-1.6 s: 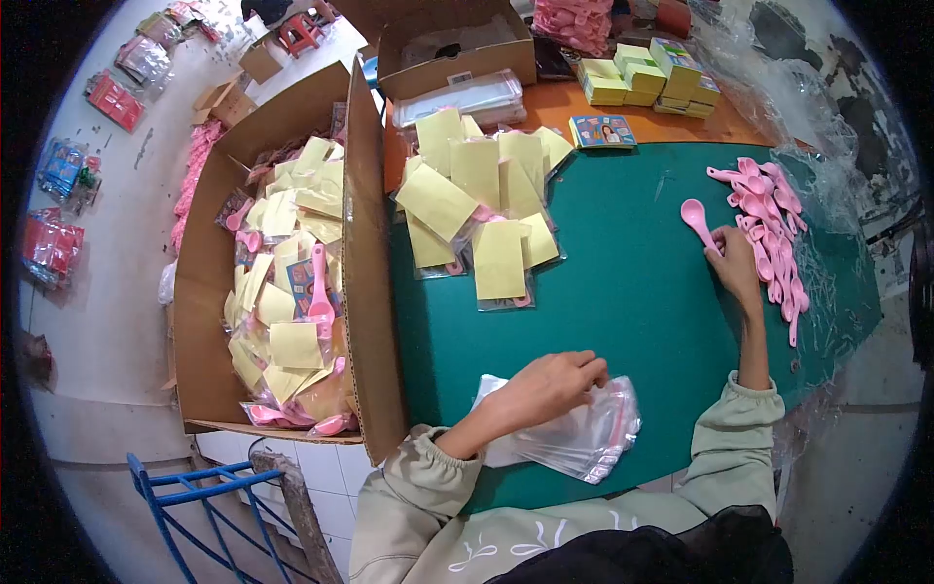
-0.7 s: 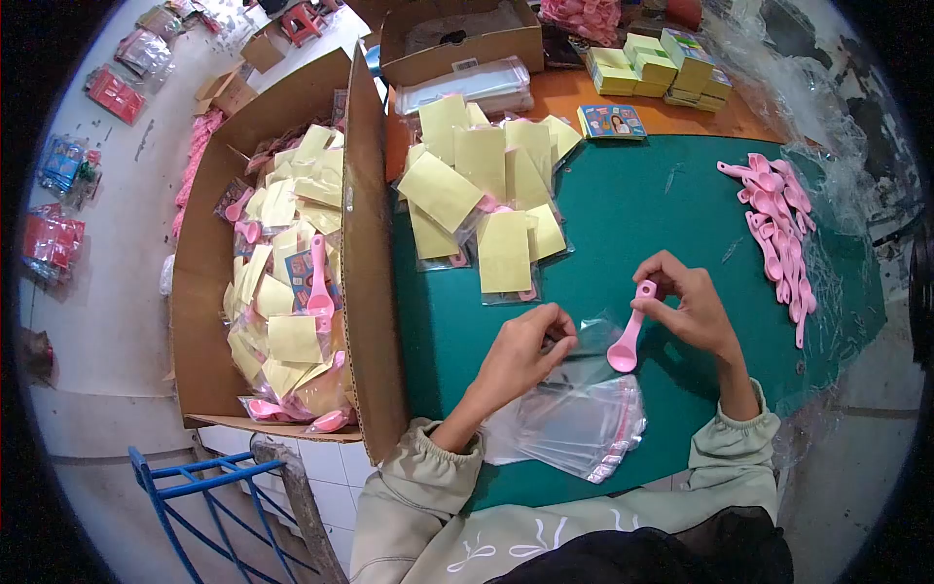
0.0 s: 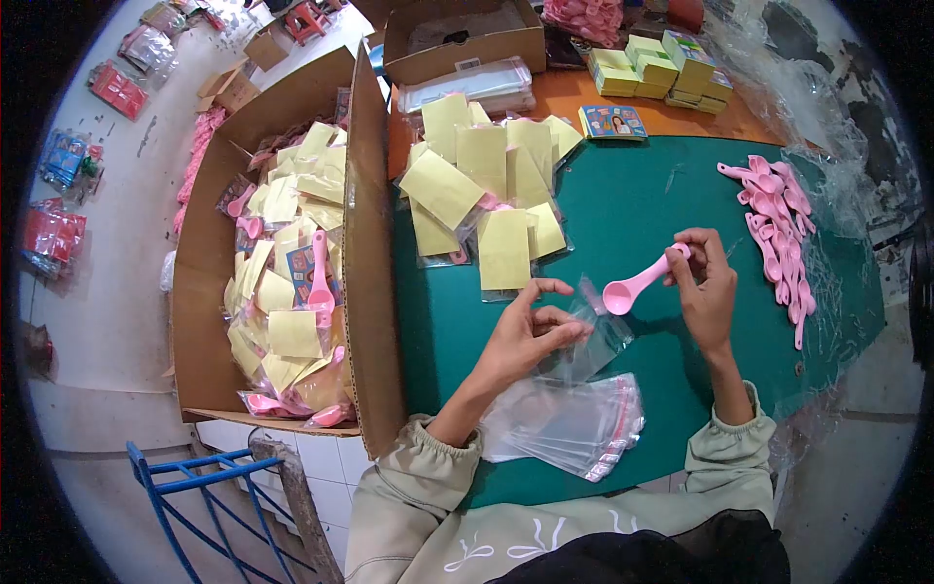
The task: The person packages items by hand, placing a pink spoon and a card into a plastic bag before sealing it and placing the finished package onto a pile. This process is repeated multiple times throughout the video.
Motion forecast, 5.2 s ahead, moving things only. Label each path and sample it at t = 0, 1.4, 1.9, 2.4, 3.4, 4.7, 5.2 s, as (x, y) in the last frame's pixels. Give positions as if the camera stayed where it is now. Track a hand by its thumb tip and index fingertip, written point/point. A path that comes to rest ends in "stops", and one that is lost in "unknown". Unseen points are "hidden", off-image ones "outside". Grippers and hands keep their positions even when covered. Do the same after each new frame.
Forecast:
pink plastic spoon: (642, 280) (545, 354) (545, 352) (587, 380) hidden hidden hidden
clear plastic bag: (587, 333) (581, 317) (577, 338) (599, 358) (591, 308) (589, 305) (587, 316)
printed card with yellow back: (613, 120) (609, 122) (628, 264) (604, 345) (594, 279) (592, 291) (588, 306)
left hand: (577, 325)/(566, 293) (553, 300)/(579, 304) (559, 300)/(581, 307) (607, 351)/(604, 296) (551, 355)/(543, 307) (558, 367)/(560, 327) (563, 366)/(565, 317)
right hand: (671, 252)/(677, 239) (634, 123)/(642, 121) (669, 258)/(658, 232) (632, 363)/(629, 342) (613, 368)/(617, 337) (575, 389)/(584, 370) (571, 409)/(573, 397)

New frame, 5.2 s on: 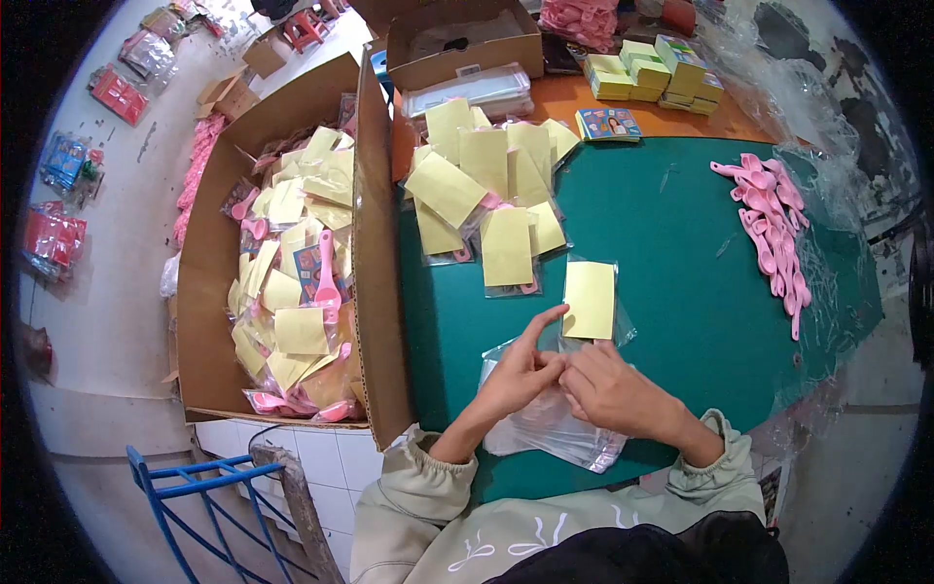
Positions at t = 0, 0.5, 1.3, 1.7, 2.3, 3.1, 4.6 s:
pink plastic spoon: hidden (596, 348) (613, 329) (613, 328) (608, 331) hidden hidden
clear plastic bag: (588, 310) (584, 314) (593, 301) (585, 296) (581, 298) (515, 190) (515, 190)
printed card with yellow back: (588, 299) (585, 302) (590, 288) (582, 289) (580, 290) (512, 184) (512, 184)
left hand: (566, 356)/(566, 310) (568, 362)/(584, 346) (579, 348)/(580, 332) (580, 344)/(569, 340) (574, 336)/(569, 313) (587, 334)/(588, 301) (596, 315)/(596, 307)
right hand: (575, 399)/(577, 386) (795, 238)/(793, 237) (624, 337)/(626, 327) (619, 315)/(621, 317) (617, 316)/(609, 294) (714, 207)/(717, 194) (643, 277)/(663, 249)

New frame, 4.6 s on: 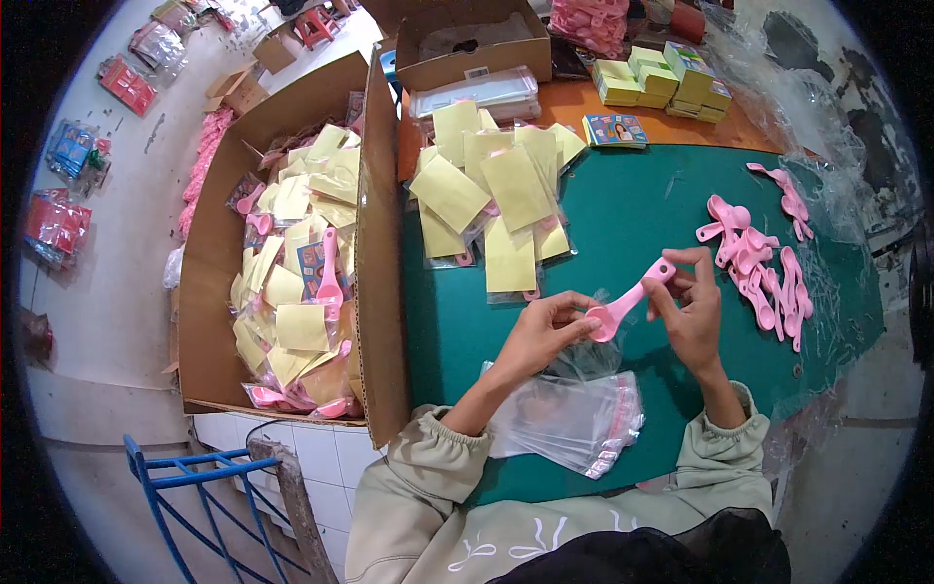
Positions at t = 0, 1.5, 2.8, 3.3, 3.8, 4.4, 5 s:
pink plastic spoon: (628, 301) (565, 322) (573, 344) (583, 363) (603, 325) (606, 328) (605, 314)
clear plastic bag: (595, 336) (576, 304) (594, 322) (609, 351) (617, 309) (616, 313) (589, 292)
printed card with yellow back: (614, 130) (614, 130) (654, 287) (636, 345) (625, 302) (607, 304) (587, 273)
left hand: (597, 320)/(597, 312) (565, 277)/(576, 299) (593, 291)/(610, 303) (628, 325)/(632, 277) (570, 310)/(563, 259) (573, 319)/(569, 271) (569, 335)/(557, 292)
right hand: (644, 284)/(665, 257) (619, 322)/(602, 290) (697, 253)/(688, 238) (655, 337)/(653, 313) (656, 310)/(662, 303) (646, 316)/(650, 311) (609, 361)/(606, 343)

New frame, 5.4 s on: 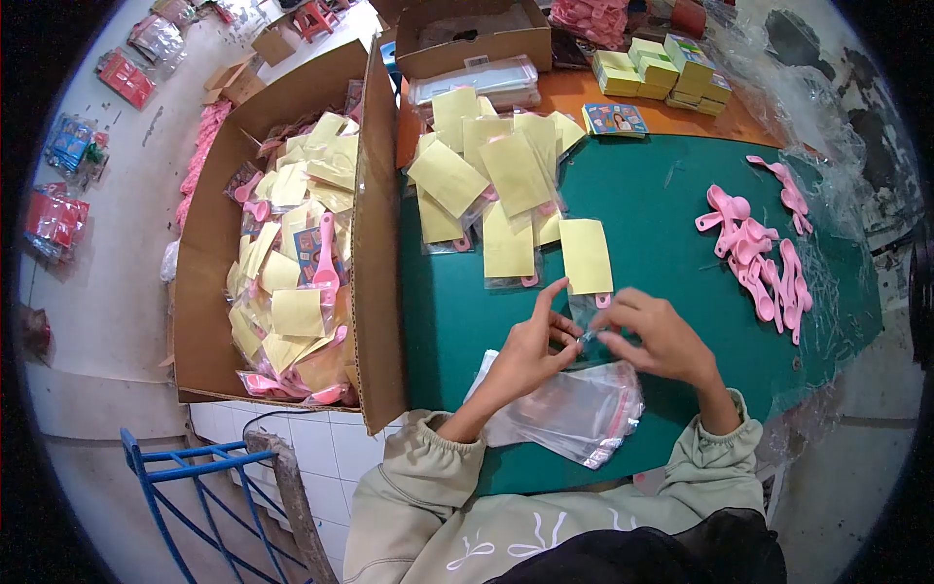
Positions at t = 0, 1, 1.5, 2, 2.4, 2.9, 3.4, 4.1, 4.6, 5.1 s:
pink plastic spoon: (603, 299) (629, 274) (617, 290) (606, 305) (602, 309) (603, 308) (616, 296) (613, 305) (611, 309) (579, 277)
clear plastic bag: (587, 274) (614, 246) (597, 263) (593, 285) (592, 283) (592, 285) (601, 285) (596, 269) (595, 272) (518, 195)
printed card with yellow back: (585, 255) (615, 230) (596, 256) (596, 260) (595, 262) (595, 262) (600, 256) (596, 262) (593, 266) (518, 189)
left hand: (577, 346)/(564, 281) (562, 317)/(560, 279) (570, 302)/(564, 268) (567, 310)/(570, 280) (572, 312)/(584, 308) (573, 313)/(586, 312) (575, 315)/(585, 292) (582, 312)/(575, 307) (580, 306)/(576, 285) (571, 298)/(563, 266)
right hand: (607, 345)/(599, 328) (587, 319)/(594, 306) (575, 343)/(576, 330) (737, 324)/(746, 311) (837, 232)/(829, 217) (832, 224)/(832, 208) (625, 317)/(634, 300) (621, 308)/(627, 307) (621, 307)/(618, 283) (736, 207)/(741, 198)

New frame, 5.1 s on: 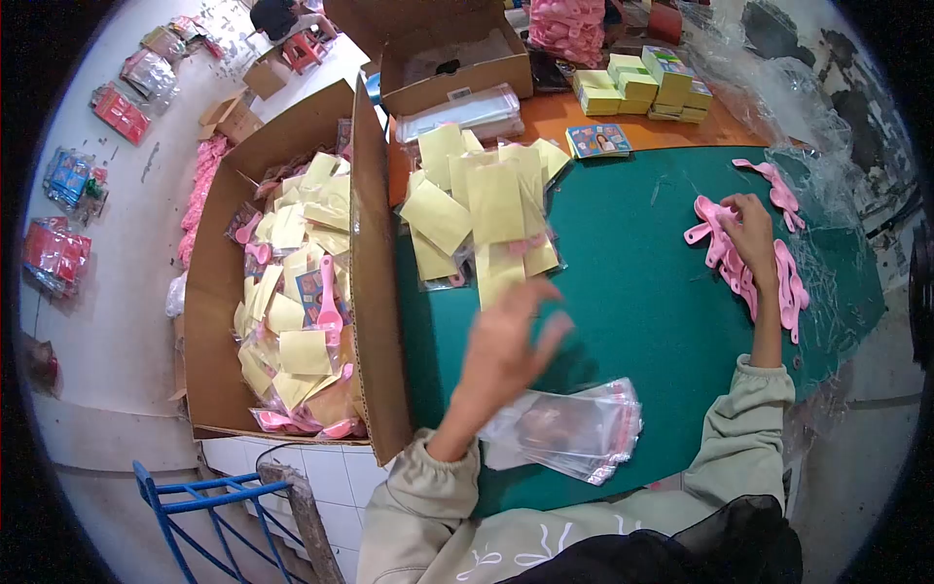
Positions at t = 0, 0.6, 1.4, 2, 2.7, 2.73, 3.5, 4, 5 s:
pink plastic spoon: (570, 304) (525, 269) (525, 269) (525, 269) (525, 269) (525, 269) hidden hidden hidden
pink plastic spoon: (715, 213) (703, 222) (758, 231) (641, 286) (603, 332) (597, 339) (541, 351) (531, 354) (591, 394)
clear plastic bag: hidden (597, 392) (585, 348) (581, 347) (586, 342) (585, 346) (568, 308) (559, 315) (608, 379)
printed card with yellow back: (597, 139) (597, 139) (597, 139) (597, 139) (597, 139) (597, 139) (594, 139) (595, 186) (614, 370)
left hand: (561, 328)/(551, 298) (591, 388)/(589, 374) (579, 344)/(575, 329) (578, 341)/(576, 332) (583, 330)/(587, 313) (585, 325)/(590, 309) (548, 303)/(562, 300) (539, 307)/(554, 300) (555, 395)/(550, 329)
right hand: (723, 216)/(727, 207) (705, 239)/(707, 225) (777, 215)/(781, 209) (671, 261)/(676, 242) (628, 295)/(635, 281) (625, 298)/(633, 284) (608, 135)/(622, 135) (633, 163)/(628, 154) (639, 371)/(650, 357)

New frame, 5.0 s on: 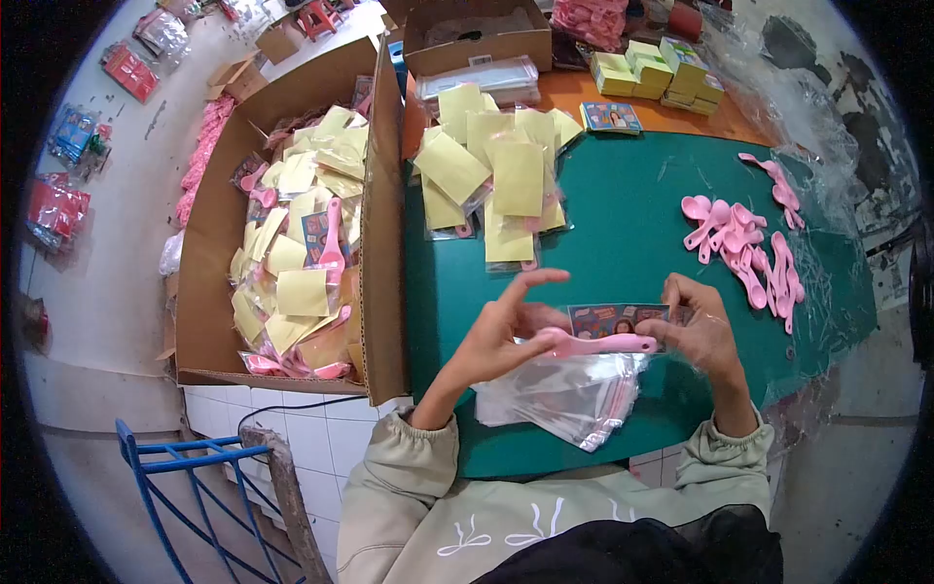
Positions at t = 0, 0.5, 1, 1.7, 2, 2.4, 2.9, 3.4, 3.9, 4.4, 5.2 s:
pink plastic spoon: (595, 345) (595, 346) (594, 354) (593, 365) (590, 369) (590, 376) (582, 378) (589, 380) (596, 386) (591, 392) (547, 229)
clear plastic bag: (613, 330) (605, 332) (588, 329) (569, 341) (567, 342) (568, 344) (564, 351) (570, 355) (569, 349) (565, 351) (557, 187)
printed card with yellow back: (619, 321) (598, 321) (582, 308) (566, 324) (565, 323) (567, 330) (565, 330) (569, 330) (567, 339) (564, 343) (558, 181)
left hand: (560, 342)/(558, 275) (564, 343)/(554, 277) (551, 344)/(546, 306) (543, 405)/(549, 365) (533, 395)/(547, 362) (563, 402)/(553, 350) (556, 402)/(573, 393) (555, 404)/(572, 390) (560, 406)/(553, 396) (550, 395)/(541, 383) (592, 336)/(592, 301)
right hand: (643, 325)/(654, 313) (632, 321)/(645, 323) (611, 356)/(613, 324) (577, 423)/(581, 407) (575, 424)/(583, 412) (578, 440)/(584, 429) (799, 253)/(797, 252) (593, 402)/(595, 378) (605, 389)/(607, 384) (602, 377)/(601, 363) (717, 224)/(711, 209)

